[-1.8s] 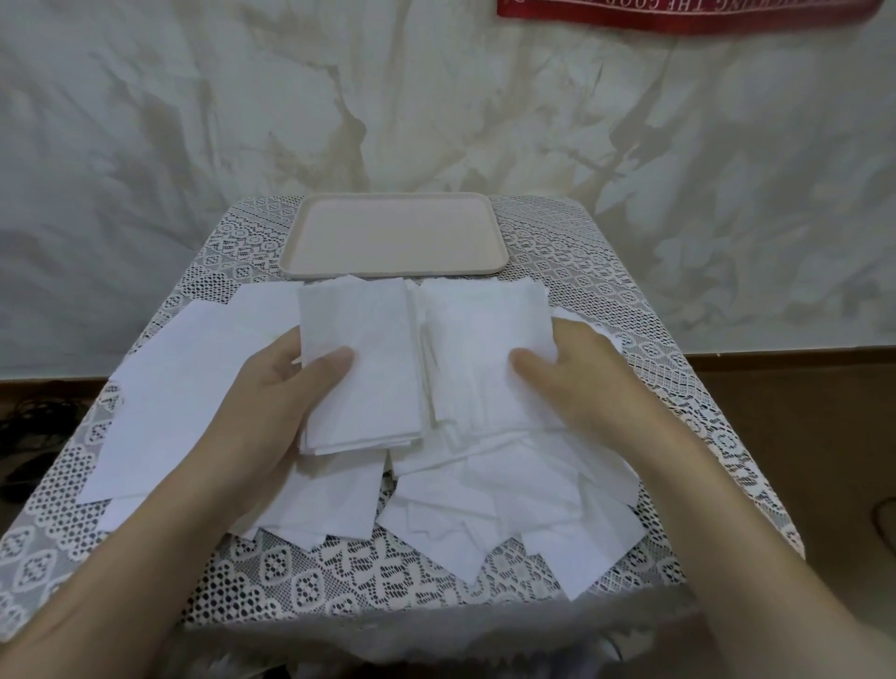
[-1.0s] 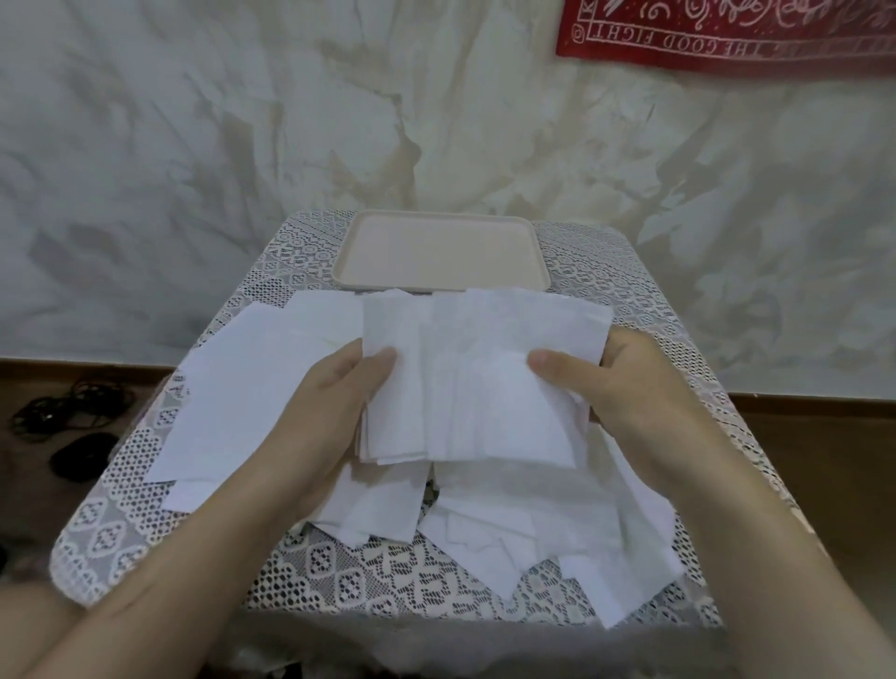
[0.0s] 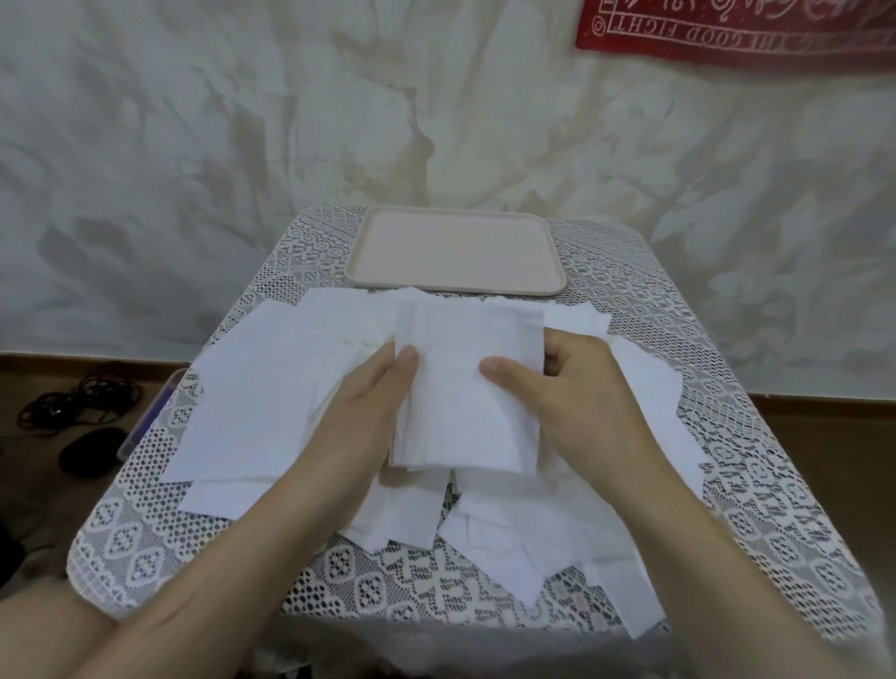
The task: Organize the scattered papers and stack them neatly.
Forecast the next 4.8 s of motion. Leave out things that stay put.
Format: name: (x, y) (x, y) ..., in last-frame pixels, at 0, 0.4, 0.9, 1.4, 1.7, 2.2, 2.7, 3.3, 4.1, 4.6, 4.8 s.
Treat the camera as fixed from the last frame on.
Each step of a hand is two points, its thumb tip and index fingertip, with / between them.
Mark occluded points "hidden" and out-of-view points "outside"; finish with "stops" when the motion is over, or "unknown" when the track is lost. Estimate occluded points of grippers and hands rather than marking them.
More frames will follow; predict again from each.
stack of white paper napkins: (455, 388) (455, 387) (446, 393) (406, 362) (430, 332) (423, 357) (427, 347) (443, 358) (450, 332) (457, 388) (459, 392)
left hand: (411, 344)/(442, 344) (407, 349)/(436, 347) (418, 347)/(437, 337) (388, 328)/(393, 325) (380, 343)/(380, 302) (395, 352)/(398, 314) (395, 347)/(393, 309) (410, 361)/(414, 326) (411, 331)/(409, 318) (437, 347)/(435, 335) (445, 355)/(460, 338)
right hand: (488, 362)/(489, 368) (491, 348)/(512, 361) (454, 358)/(484, 377) (438, 395)/(464, 407) (478, 322)/(472, 301) (447, 363)/(453, 338) (476, 357)/(462, 325) (465, 371)/(462, 342) (471, 334)/(475, 345) (484, 351)/(478, 379) (478, 360)/(459, 377)

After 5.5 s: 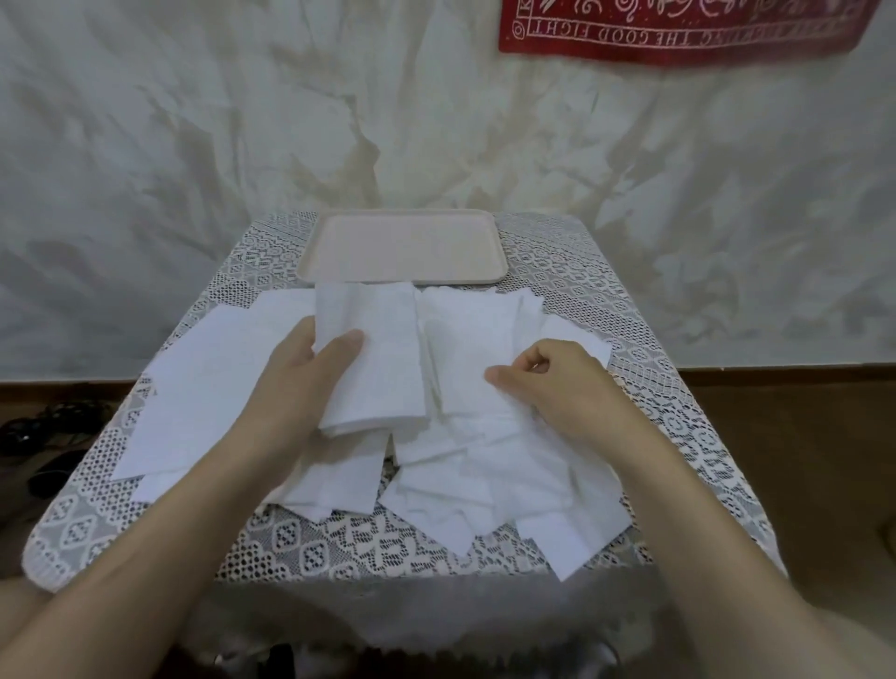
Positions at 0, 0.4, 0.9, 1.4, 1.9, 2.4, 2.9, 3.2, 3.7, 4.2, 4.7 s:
stack of white paper napkins: (371, 357) (375, 364) (378, 382) (380, 384) (385, 385) (375, 383) (373, 384) (377, 384) (360, 385) (363, 372) (363, 375)
small bunch of white paper napkins: (476, 353) (498, 358) (489, 371) (537, 353) (502, 381) (496, 374) (506, 378) (494, 349) (432, 378) (476, 322) (458, 322)
left hand: (357, 322)/(360, 317) (352, 337)/(366, 327) (352, 356)/(366, 344) (361, 363)/(366, 344) (369, 365)/(372, 346) (358, 363)/(364, 344) (358, 363)/(364, 345) (350, 355)/(365, 344) (363, 363)/(375, 339) (335, 355)/(348, 332) (337, 352)/(353, 331)
right hand: (487, 368)/(513, 380) (518, 354)/(532, 353) (516, 366)/(533, 383) (558, 351)/(548, 359) (509, 369)/(533, 384) (505, 357)/(522, 367) (508, 357)/(520, 334) (509, 329)/(508, 327) (435, 342)/(440, 345) (494, 309)/(506, 328) (472, 310)/(478, 323)

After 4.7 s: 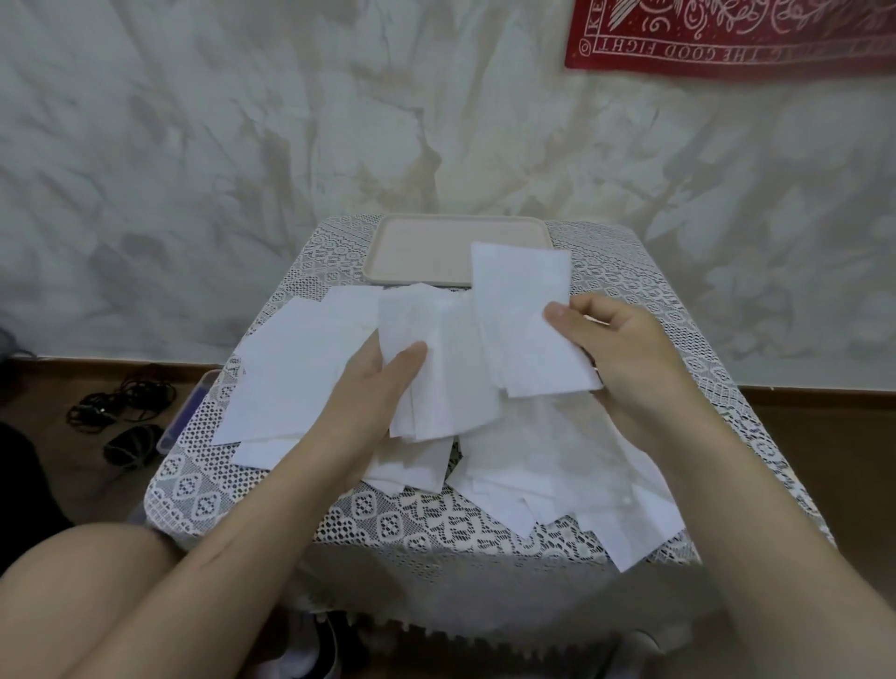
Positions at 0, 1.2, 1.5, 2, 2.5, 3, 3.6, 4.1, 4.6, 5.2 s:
stack of white paper napkins: (437, 365) (458, 379) (446, 352) (470, 334) (474, 313) (472, 375) (490, 397) (488, 398) (472, 409) (467, 406)
fanned bunch of white paper napkins: hidden hidden hidden hidden hidden hidden hidden (641, 419) (626, 367) (604, 363)
left hand: (415, 343)/(429, 325) (433, 329)/(441, 322) (427, 321)/(433, 311) (452, 344)/(439, 304) (448, 325)/(436, 303) (473, 339)/(467, 310) (482, 376)/(485, 359) (482, 375)/(489, 364) (467, 382)/(469, 369) (455, 378)/(461, 368)
right hand: (545, 310)/(552, 322) (489, 346)/(496, 371) (462, 348)/(484, 358) (493, 342)/(496, 311) (508, 325)/(509, 308) (479, 346)/(468, 352) (590, 415)/(602, 391) (611, 411)/(627, 404) (637, 346)/(632, 347) (602, 347)/(604, 353)

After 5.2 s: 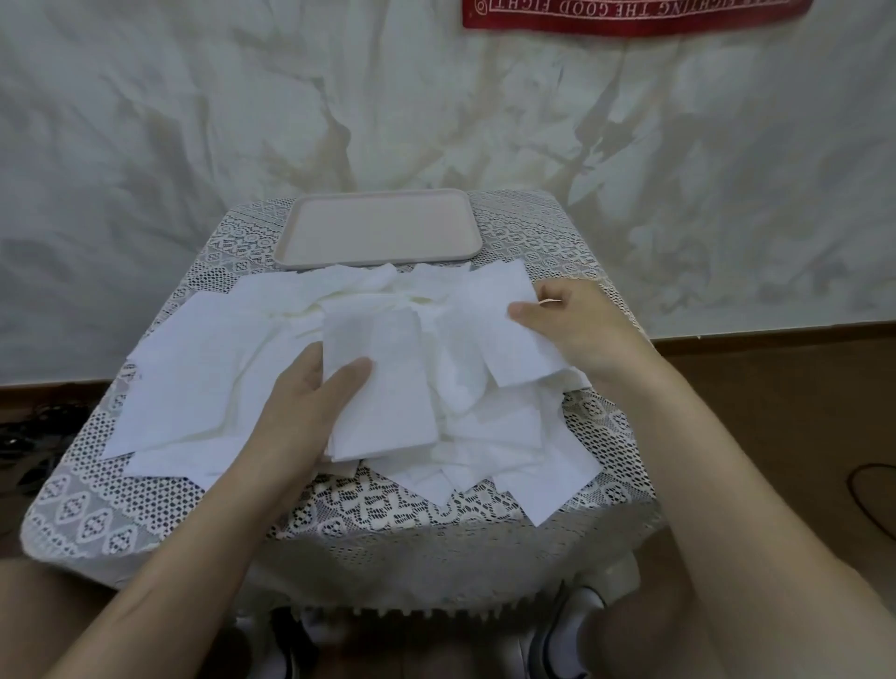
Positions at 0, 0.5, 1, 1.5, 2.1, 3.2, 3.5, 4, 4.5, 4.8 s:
fanned bunch of white paper napkins: (512, 325) (491, 331) (513, 359) (527, 393) (534, 396) (496, 360) (501, 358) (508, 361) (504, 355) (502, 345)
left hand: (362, 356)/(369, 345) (360, 356)/(368, 345) (358, 357)/(365, 340) (361, 360)/(368, 345) (361, 360)/(369, 344) (347, 344)/(357, 332) stops
right hand: (510, 309)/(511, 315) (489, 307)/(499, 318) (514, 337)/(521, 344) (510, 380)/(517, 384) (517, 379)/(528, 386) (502, 328)/(498, 325) (513, 321)/(517, 322) (495, 336)/(502, 333) (495, 314)/(497, 321) (495, 312)/(499, 321)

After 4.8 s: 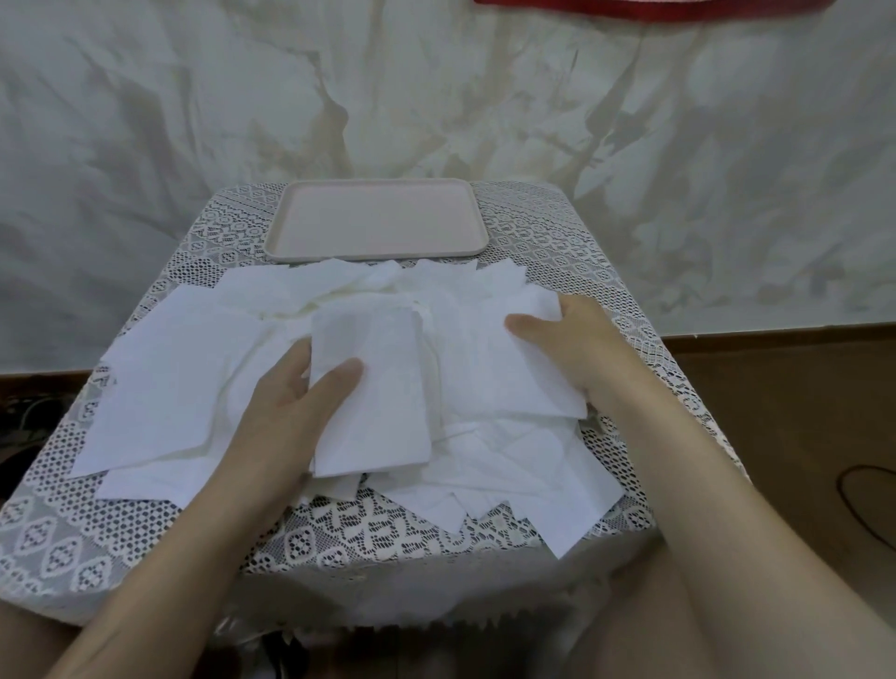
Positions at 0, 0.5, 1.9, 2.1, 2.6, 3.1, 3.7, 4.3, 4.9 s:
stack of white paper napkins: (371, 392) (370, 389) (374, 383) (378, 383) (377, 370) (394, 377) (400, 385) (380, 378) (374, 367)
fanned bunch of white paper napkins: (515, 353) (520, 333) (523, 349) (513, 370) (502, 335) (481, 303) (464, 323) (476, 340) (473, 355)
left hand: (353, 360)/(364, 339) (350, 356)/(363, 339) (355, 348)/(360, 335) (358, 351)/(365, 334) (347, 333)/(362, 319) (375, 331)/(376, 311) (407, 390)/(390, 315) (386, 393)/(368, 314) (375, 383)/(367, 309)
right hand: (509, 317)/(513, 327) (522, 295)/(521, 293) (531, 288)/(526, 282) (503, 331)/(504, 331) (516, 301)/(509, 298) (500, 290)/(494, 277) (488, 303)/(487, 291) (502, 303)/(498, 290) (472, 319)/(463, 323)

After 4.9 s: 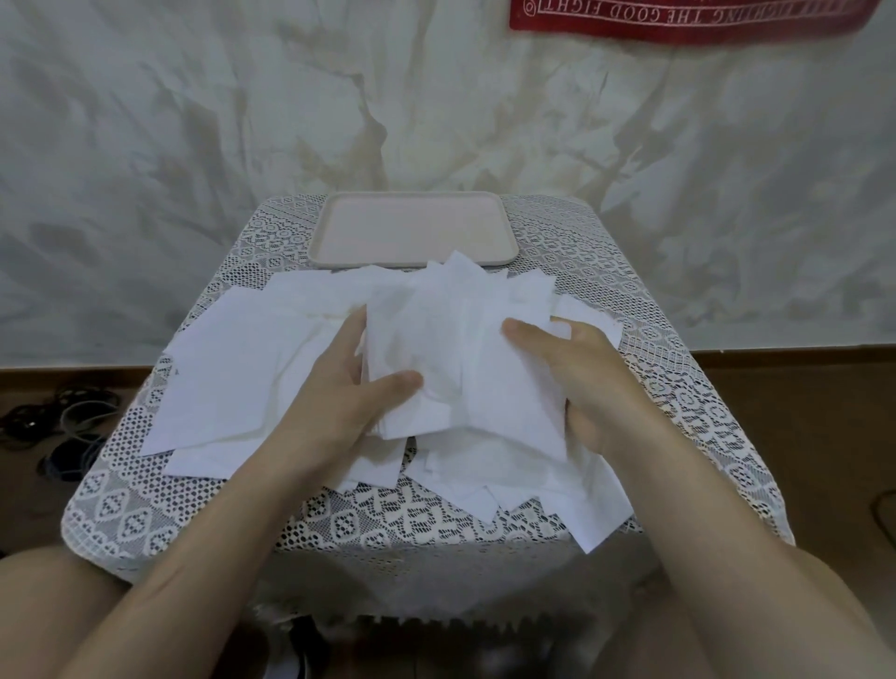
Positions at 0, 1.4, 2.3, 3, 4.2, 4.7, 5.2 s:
stack of white paper napkins: (416, 364) (421, 367) (421, 380) (420, 382) (402, 353) (411, 353) (419, 351)
white paper napkin: hidden hidden hidden hidden (529, 372) (536, 354) (466, 369)
left hand: (416, 380)/(412, 311) (388, 337)/(406, 316) (387, 343)/(409, 342) (409, 348)/(414, 333) (391, 340)/(397, 319) (399, 336)/(408, 311) (411, 302)/(401, 296)
right hand: (507, 323)/(497, 327) (471, 307)/(471, 297) (459, 347)/(468, 355) (447, 327)/(459, 312) (539, 348)/(564, 358) (552, 333)/(567, 347) (487, 348)/(494, 361)

